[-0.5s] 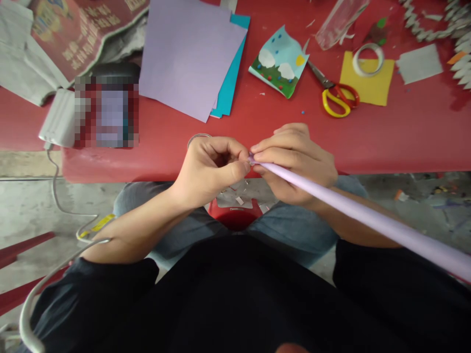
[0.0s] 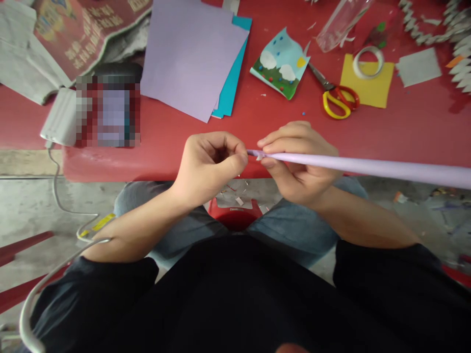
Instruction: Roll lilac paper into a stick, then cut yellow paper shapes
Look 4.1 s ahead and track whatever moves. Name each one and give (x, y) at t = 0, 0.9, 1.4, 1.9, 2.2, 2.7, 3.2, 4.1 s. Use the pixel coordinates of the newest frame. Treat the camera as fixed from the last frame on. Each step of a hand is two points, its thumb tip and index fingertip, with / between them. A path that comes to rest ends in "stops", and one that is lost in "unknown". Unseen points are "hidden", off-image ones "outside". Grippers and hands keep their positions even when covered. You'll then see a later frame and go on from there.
rolled lilac paper stick: (309, 160) (274, 187) (271, 183) (262, 184) (257, 182) (252, 175) (287, 190) (300, 185)
left hand: (250, 156)/(244, 163) (253, 160)/(250, 160) (250, 158)/(249, 161) (243, 162)/(244, 164) (242, 164)/(240, 167) (251, 161)/(222, 167) (248, 158)/(242, 162) (253, 162)/(248, 165)
right hand: (260, 164)/(261, 154) (256, 165)/(250, 157) (256, 165)/(249, 158) (251, 168)/(244, 159) (250, 168)/(241, 160) (251, 166)/(241, 164) (253, 164)/(249, 160) (253, 165)/(252, 165)

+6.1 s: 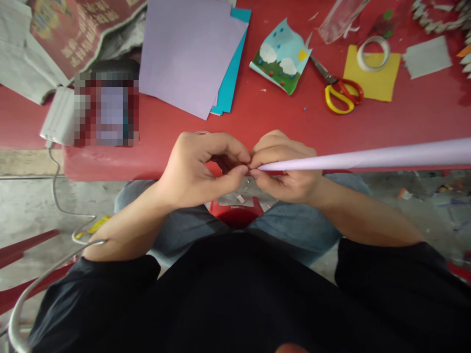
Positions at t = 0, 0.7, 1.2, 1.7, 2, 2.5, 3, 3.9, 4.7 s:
rolled lilac paper stick: (303, 164) (305, 163) (304, 163) (300, 154) (293, 139) (288, 129) (283, 125) (277, 128) (293, 130)
left hand: (243, 167)/(250, 166) (242, 165)/(247, 168) (238, 162)/(242, 172) (242, 166)/(240, 176) (238, 166)/(243, 178) (229, 152)/(232, 161) (230, 144)/(242, 138) (238, 159)/(252, 161) (246, 156)/(250, 159)
right hand: (252, 173)/(249, 171) (252, 169)/(251, 166) (249, 178)/(250, 169) (255, 176)/(254, 172) (256, 176)/(254, 168) (264, 151)/(258, 145) (261, 154)/(254, 146) (261, 154)/(253, 150) (251, 166)/(252, 153)

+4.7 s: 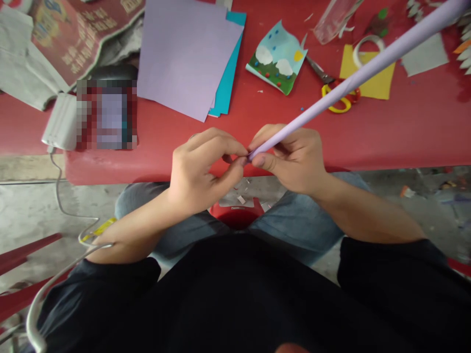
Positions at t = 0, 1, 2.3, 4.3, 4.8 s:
rolled lilac paper stick: (287, 130) (297, 167) (282, 130) (222, 132) (217, 137)
left hand: (242, 157)/(246, 160) (248, 174)/(247, 173) (256, 162)/(259, 167) (228, 121)/(224, 104) (224, 116)/(223, 114)
right hand: (247, 167)/(248, 154) (251, 191)/(254, 169) (267, 147)/(260, 149) unknown

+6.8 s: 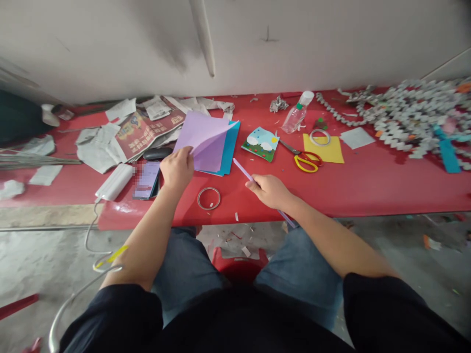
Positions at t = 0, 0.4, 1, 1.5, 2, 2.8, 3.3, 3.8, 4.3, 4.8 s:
rolled lilac paper stick: (263, 193) (266, 196) (259, 196) (267, 192) (255, 192) (258, 194) (259, 195) (258, 194) (256, 190) (253, 193)
lilac paper sheet: (202, 135) (189, 150) (213, 196) (220, 185) (235, 188) (243, 188) (245, 190) (244, 191) (240, 192) (237, 193)
left hand: (190, 154)/(191, 149) (177, 163)/(173, 154) (197, 176)/(202, 175) (192, 163)/(195, 162) (213, 176)/(216, 169) (221, 182)/(227, 175) (222, 185)/(228, 178) (230, 192)/(232, 180) (220, 182)/(220, 180) (224, 185)/(224, 183)
right hand: (246, 183)/(256, 190) (247, 192)/(249, 194) (254, 198)/(248, 194) (252, 189)/(248, 189) (248, 191)/(245, 190) (247, 192)/(243, 192) (247, 194)/(243, 194) (246, 193)/(243, 192) (248, 194)/(246, 189) (248, 195)/(248, 195)

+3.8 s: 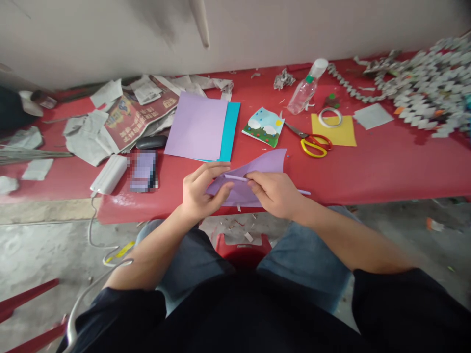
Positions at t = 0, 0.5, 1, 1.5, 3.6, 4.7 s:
rolled lilac paper stick: (261, 183) (259, 179) (256, 182) (253, 176) (312, 166) (312, 166)
lilac paper sheet: (247, 180) (242, 182) (238, 183) (235, 181) (199, 149) hidden
red and yellow scissors: (308, 140) (308, 140) (308, 140) (308, 140) (322, 140) (302, 155)
left hand: (231, 183)/(232, 170) (219, 172)/(219, 169) (223, 176)/(223, 173) (208, 163)/(207, 164) (158, 155)/(152, 153) unknown
right hand: (249, 183)/(245, 182) (251, 184)/(249, 179) (250, 185)/(250, 185) (252, 181)/(252, 176) (312, 146)/(324, 136) (296, 177)/(286, 156)

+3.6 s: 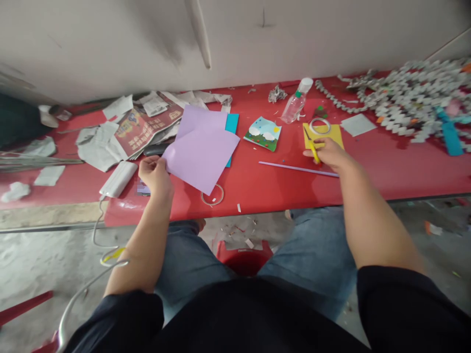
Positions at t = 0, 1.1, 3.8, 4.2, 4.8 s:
lilac paper sheet: (202, 155) hidden (216, 161) stops
red and yellow scissors: (312, 146) (291, 156) (276, 165) (280, 161) (276, 161)
right hand: (304, 151)/(314, 143) (288, 176)/(279, 158) (266, 178)/(270, 166) (268, 173)/(272, 164) (265, 174)/(267, 161)

